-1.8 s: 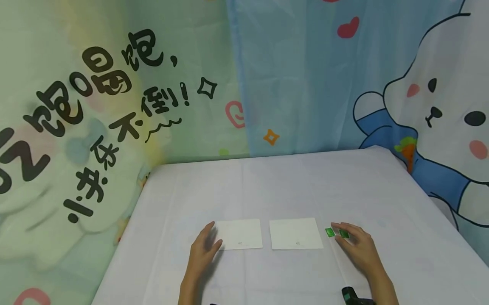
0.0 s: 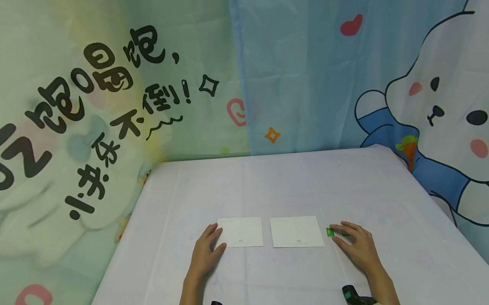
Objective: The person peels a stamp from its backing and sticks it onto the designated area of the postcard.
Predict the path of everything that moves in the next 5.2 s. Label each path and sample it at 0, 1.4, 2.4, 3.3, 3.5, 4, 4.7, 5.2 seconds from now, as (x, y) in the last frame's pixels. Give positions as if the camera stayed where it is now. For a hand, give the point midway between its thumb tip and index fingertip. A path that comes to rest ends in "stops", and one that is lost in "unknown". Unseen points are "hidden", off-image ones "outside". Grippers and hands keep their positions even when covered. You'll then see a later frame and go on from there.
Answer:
green postage stamp: (330, 232) (330, 231) (333, 231) (319, 229) (309, 228) (294, 234) (291, 236) (290, 235)
left hand: (234, 233) (234, 233) (237, 233) (276, 234) (288, 233) (299, 238) stops
right hand: (338, 229) (340, 227) (342, 226) (326, 221) (316, 221) (304, 226) stops

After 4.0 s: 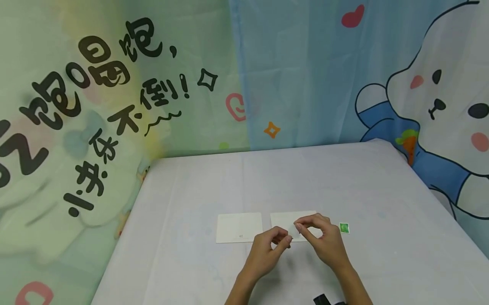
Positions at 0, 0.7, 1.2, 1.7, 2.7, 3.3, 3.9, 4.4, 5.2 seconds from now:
right hand: (305, 221) (302, 222) (301, 221) (301, 222) (300, 222) (299, 220) (295, 223) stops

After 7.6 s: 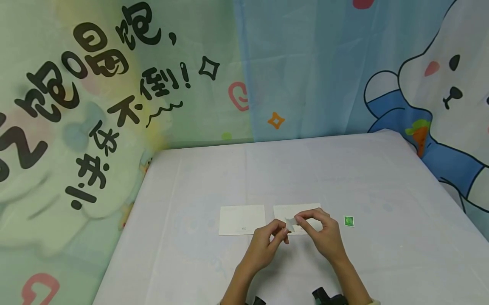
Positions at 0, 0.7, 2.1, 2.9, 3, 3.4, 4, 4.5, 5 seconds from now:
white stamp backing paper: (293, 221) (297, 218) (339, 200) (344, 207) stops
right hand: (305, 215) (311, 213) (352, 196) (356, 203) stops

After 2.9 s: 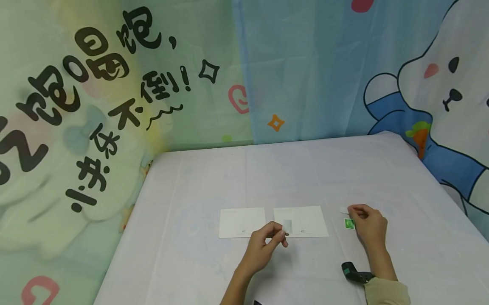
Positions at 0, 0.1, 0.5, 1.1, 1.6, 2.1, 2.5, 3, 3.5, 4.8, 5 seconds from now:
right hand: (356, 206) (357, 206) (357, 207) (358, 207) (358, 207) (359, 205) (356, 198) (326, 201) (305, 215) (301, 221) (301, 221)

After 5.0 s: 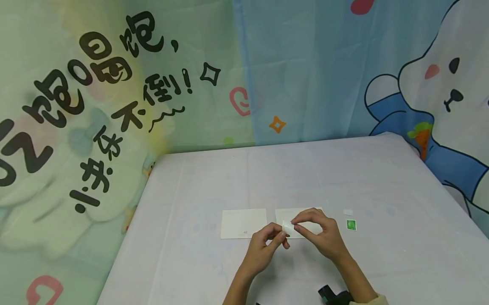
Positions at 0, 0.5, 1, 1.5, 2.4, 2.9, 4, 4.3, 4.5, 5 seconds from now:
green postage stamp: (288, 227) (287, 229) (282, 230) (281, 233) (272, 224) (264, 210) stops
left hand: (295, 230) (294, 230) (286, 225) (285, 223) (275, 219) (269, 204) (266, 207) stops
right hand: (302, 222) (302, 224) (296, 232) (295, 234) (286, 224) (278, 212) (275, 215) stops

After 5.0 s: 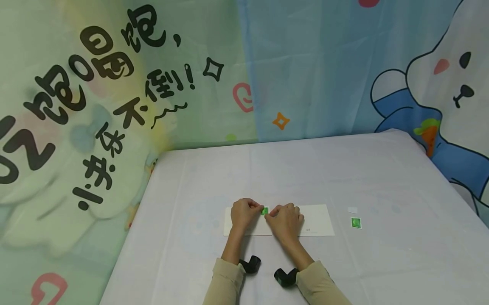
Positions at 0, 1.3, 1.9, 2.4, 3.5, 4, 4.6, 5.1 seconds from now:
left hand: (270, 205) (269, 205) (270, 203) (270, 204) (270, 204) (267, 202) (265, 199) (250, 201)

